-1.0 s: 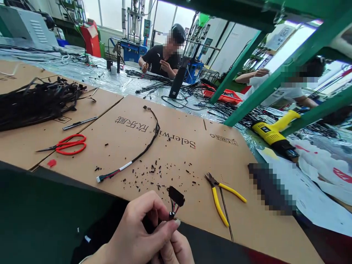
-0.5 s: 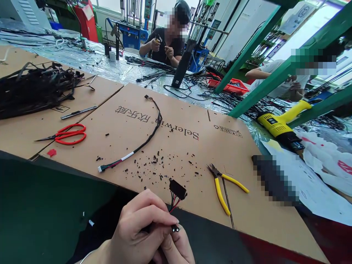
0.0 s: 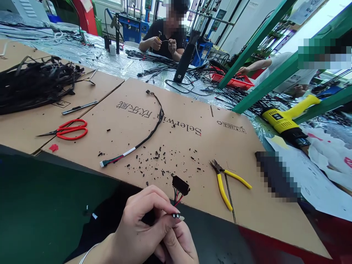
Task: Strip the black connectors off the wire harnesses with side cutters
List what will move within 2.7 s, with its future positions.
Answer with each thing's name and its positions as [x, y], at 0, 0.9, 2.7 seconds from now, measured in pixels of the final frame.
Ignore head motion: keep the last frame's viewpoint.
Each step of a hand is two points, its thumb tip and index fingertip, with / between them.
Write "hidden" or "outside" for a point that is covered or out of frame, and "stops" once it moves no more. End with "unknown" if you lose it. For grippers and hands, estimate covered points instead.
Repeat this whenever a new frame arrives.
wire harness with wide black connector: [180, 187] [185, 190] [187, 192]
left hand: [175, 211]/[175, 215] [176, 213]/[183, 217] [174, 202]/[167, 201]

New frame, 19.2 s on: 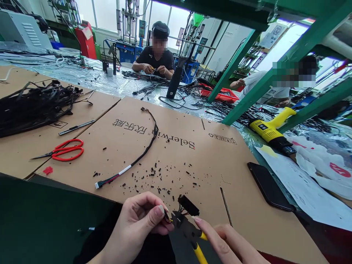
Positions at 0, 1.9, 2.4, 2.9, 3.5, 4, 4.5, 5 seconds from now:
wire harness with wide black connector: [187, 206] [182, 195] [185, 194] [178, 198] [186, 199] [182, 206] [181, 200] [175, 213]
yellow-handled side cutters: hidden hidden hidden [223, 207] [210, 192] stops
left hand: [169, 206]/[164, 213] [165, 206]/[159, 217] [165, 203]/[160, 213] [159, 195]/[150, 192] [176, 204]/[170, 204] [161, 189]/[158, 197] [173, 224]/[165, 235] [173, 246]/[172, 255]

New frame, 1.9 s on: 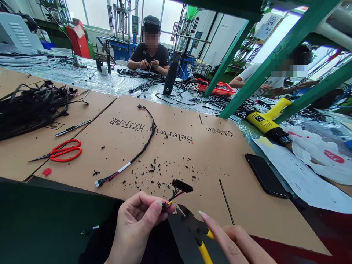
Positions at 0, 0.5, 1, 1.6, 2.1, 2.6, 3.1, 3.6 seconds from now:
wire harness with wide black connector: [181, 188] [184, 186] [177, 190] [186, 191] [182, 197] [181, 192] [175, 205] [172, 181]
yellow-handled side cutters: hidden hidden [222, 197] [209, 183] stops
left hand: [165, 199]/[160, 210] [165, 196]/[160, 206] [158, 188]/[150, 186] [175, 195]/[170, 197] [160, 182]/[158, 190] [173, 215]/[166, 226] [174, 236]/[173, 245] [168, 202]/[165, 215]

